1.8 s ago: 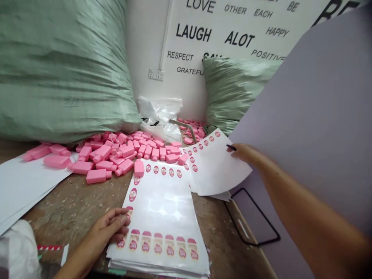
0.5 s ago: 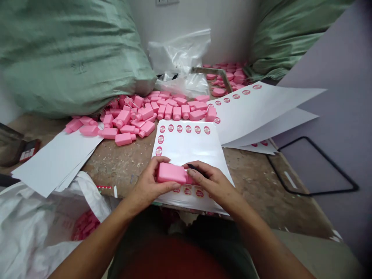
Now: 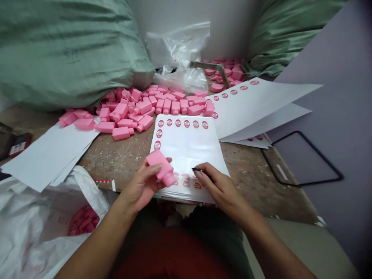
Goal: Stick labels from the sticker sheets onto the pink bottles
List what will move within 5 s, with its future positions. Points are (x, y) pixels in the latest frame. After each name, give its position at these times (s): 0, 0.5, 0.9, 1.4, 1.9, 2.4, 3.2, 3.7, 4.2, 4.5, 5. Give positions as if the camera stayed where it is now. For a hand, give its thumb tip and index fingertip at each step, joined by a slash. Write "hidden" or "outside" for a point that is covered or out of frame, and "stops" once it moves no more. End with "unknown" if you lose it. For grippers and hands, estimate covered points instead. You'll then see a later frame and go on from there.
black pen-like tool: (198, 170) (201, 178) (201, 178) (200, 176) (202, 176) (200, 177) hidden hidden (195, 176) (201, 170) (197, 165)
pink bottle: (161, 167) (183, 198) (184, 198) (182, 197) (181, 196) (162, 167) (175, 180) (175, 180) (177, 185) (163, 189) hidden
pink and cream label: (186, 181) (186, 181) (186, 181) (186, 181) (186, 181) (185, 180) (179, 182) (179, 181) (179, 182) (164, 187) hidden
left hand: (161, 164)/(163, 157) (174, 206)/(187, 186) (176, 207)/(188, 186) (177, 208)/(186, 185) (178, 208)/(185, 185) (170, 165)/(166, 159) (164, 158)/(184, 165) (174, 165)/(181, 167) (189, 192)/(183, 169) (175, 201)/(167, 170) (95, 160)/(91, 149)
right hand: (197, 172)/(192, 174) (195, 175)/(194, 176) (195, 174)/(195, 178) (195, 174)/(195, 176) (195, 173)/(194, 176) (189, 174)/(198, 180) (184, 171)/(190, 180) (184, 170)/(190, 178) (182, 175)/(183, 169) (187, 170)/(185, 168) (186, 164)/(186, 164)

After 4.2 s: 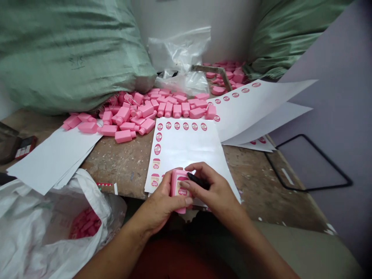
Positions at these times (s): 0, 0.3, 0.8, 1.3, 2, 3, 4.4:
black pen-like tool: (198, 181) (204, 175) (200, 169) (195, 175) (192, 179) stops
pink bottle: (180, 190) (166, 193) hidden hidden hidden hidden hidden
pink bottle: (124, 136) (124, 136) (124, 136) (123, 136) (176, 194) (180, 207) (173, 193)
pink and cream label: (182, 187) (166, 191) hidden hidden hidden hidden hidden
left hand: (192, 198)/(185, 173) (178, 206)/(169, 175) (98, 164)/(95, 152) (130, 143)/(122, 130) (177, 206)/(183, 185) (173, 213)/(184, 195) (178, 204)/(180, 185)
right hand: (185, 180)/(186, 173) (190, 175)/(187, 172) (188, 168)/(188, 168) (190, 173)/(185, 173) (188, 177)/(187, 178) stops

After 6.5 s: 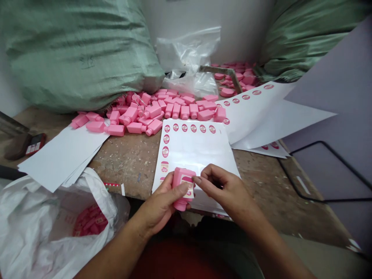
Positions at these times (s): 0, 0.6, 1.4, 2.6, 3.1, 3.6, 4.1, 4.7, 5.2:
black pen-like tool: (213, 183) (211, 183) (208, 193) (217, 187) (208, 185) (207, 185) (205, 183) (225, 179) (212, 174)
pink bottle: (183, 188) (182, 188) (181, 184) (185, 189) (188, 190) (186, 190) (183, 188) (185, 191) (184, 198)
pink and cream label: (188, 188) (183, 186) (186, 189) (199, 197) (192, 191) (191, 190) (190, 188) (188, 189) (184, 196)
left hand: (188, 181)/(190, 174) (187, 183)/(187, 174) (182, 179)/(183, 168) (180, 178)/(186, 169) (178, 176)/(186, 168) (178, 176)/(184, 167) (187, 183)/(184, 167) (193, 191)/(187, 174) (199, 216)/(186, 179)
right hand: (195, 177)/(206, 187) (204, 182)/(203, 183) (194, 190)/(191, 183) (198, 187)/(204, 177) (196, 184)/(202, 169) (196, 183)/(201, 167) (195, 181)/(196, 166) (205, 176)/(210, 178) (196, 171)/(202, 174)

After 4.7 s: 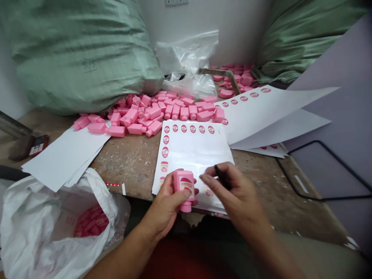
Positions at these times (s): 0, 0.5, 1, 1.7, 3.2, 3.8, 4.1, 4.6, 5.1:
black pen-like tool: (222, 177) (210, 173) (218, 175) (191, 184) (198, 184) (197, 185) (207, 182) hidden hidden
pink bottle: (184, 189) (183, 197) (58, 221) hidden hidden hidden hidden hidden hidden
pink bottle: (116, 131) (116, 131) (116, 131) (119, 129) (171, 172) (169, 171) (169, 171) (176, 189) (178, 190)
pink and cream label: (187, 188) (183, 194) hidden hidden hidden hidden hidden hidden hidden
pink and cream label: hidden hidden (174, 185) (174, 185) (174, 185) (174, 185) (185, 186) (185, 193) (181, 191)
left hand: (192, 189)/(186, 173) (197, 213)/(185, 178) (68, 209)/(53, 197) (116, 133)/(121, 127) (175, 167)/(174, 160) (172, 166)/(172, 159) (171, 165)/(172, 160) (174, 168)/(181, 166) (164, 162)/(182, 167)
right hand: (203, 175)/(208, 177) (194, 170)/(200, 173) (200, 174)/(203, 174) (184, 182)/(182, 184) (194, 182)/(195, 183) (190, 180)/(195, 184) (190, 178)/(202, 186) (190, 179)/(203, 190) (187, 178)/(198, 188)

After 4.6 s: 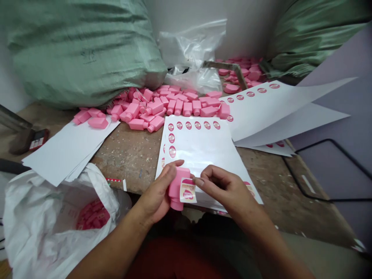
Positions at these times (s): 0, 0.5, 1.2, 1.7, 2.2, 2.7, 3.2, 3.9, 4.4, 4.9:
black pen-like tool: hidden hidden (213, 174) (213, 176) (208, 171) (205, 175) (191, 178) (192, 182) stops
pink bottle: (179, 187) (181, 188) (185, 192) (184, 196) (130, 195) hidden hidden hidden hidden hidden
pink bottle: (98, 122) (98, 122) (98, 122) (98, 122) (98, 122) (98, 122) (100, 123) (162, 161) stops
pink and cream label: (188, 191) (184, 188) (185, 187) (185, 192) (133, 190) hidden hidden hidden hidden hidden
left hand: (177, 165)/(184, 162) (166, 159)/(185, 164) (198, 195)/(186, 169) (200, 213)/(187, 172) (129, 187)/(135, 176) (99, 128)/(95, 121) (107, 122)/(104, 117) (169, 163)/(169, 156) (169, 164)/(166, 154) (165, 162)/(165, 153)
right hand: (194, 177)/(208, 188) (191, 175)/(202, 186) (205, 171)/(211, 178) (194, 175)/(199, 168) (195, 170)/(200, 167) (192, 175)/(196, 170) (188, 174)/(184, 176) (188, 179)/(188, 181) stops

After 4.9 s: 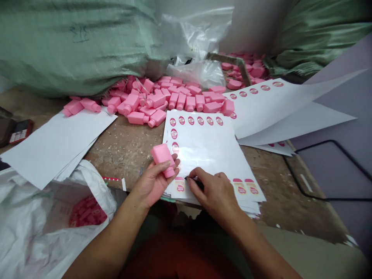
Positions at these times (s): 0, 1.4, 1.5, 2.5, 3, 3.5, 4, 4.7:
black pen-like tool: (195, 181) hidden hidden (223, 175) (214, 171) (214, 176) (198, 169) (193, 163)
pink bottle: (163, 160) (192, 188) (192, 188) (190, 196) (31, 238) hidden hidden hidden
pink bottle: (90, 105) (90, 105) (90, 105) (90, 105) (90, 105) (89, 103) (117, 121) (171, 142)
pink and cream label: (180, 185) (196, 188) (195, 186) (192, 193) hidden hidden hidden hidden
left hand: (170, 161)/(168, 151) (176, 164)/(200, 169) (178, 164)/(200, 170) (207, 209)/(198, 179) (45, 200)/(20, 172) (99, 100)/(94, 98) (124, 124)/(122, 118) (175, 142)/(174, 134)
right hand: (191, 178)/(191, 180) (206, 176)/(218, 186) (205, 176)/(217, 186) (206, 173)/(204, 173) (198, 170)/(199, 172) (199, 176)/(200, 175) (194, 165)/(189, 166) (189, 160)/(187, 163)

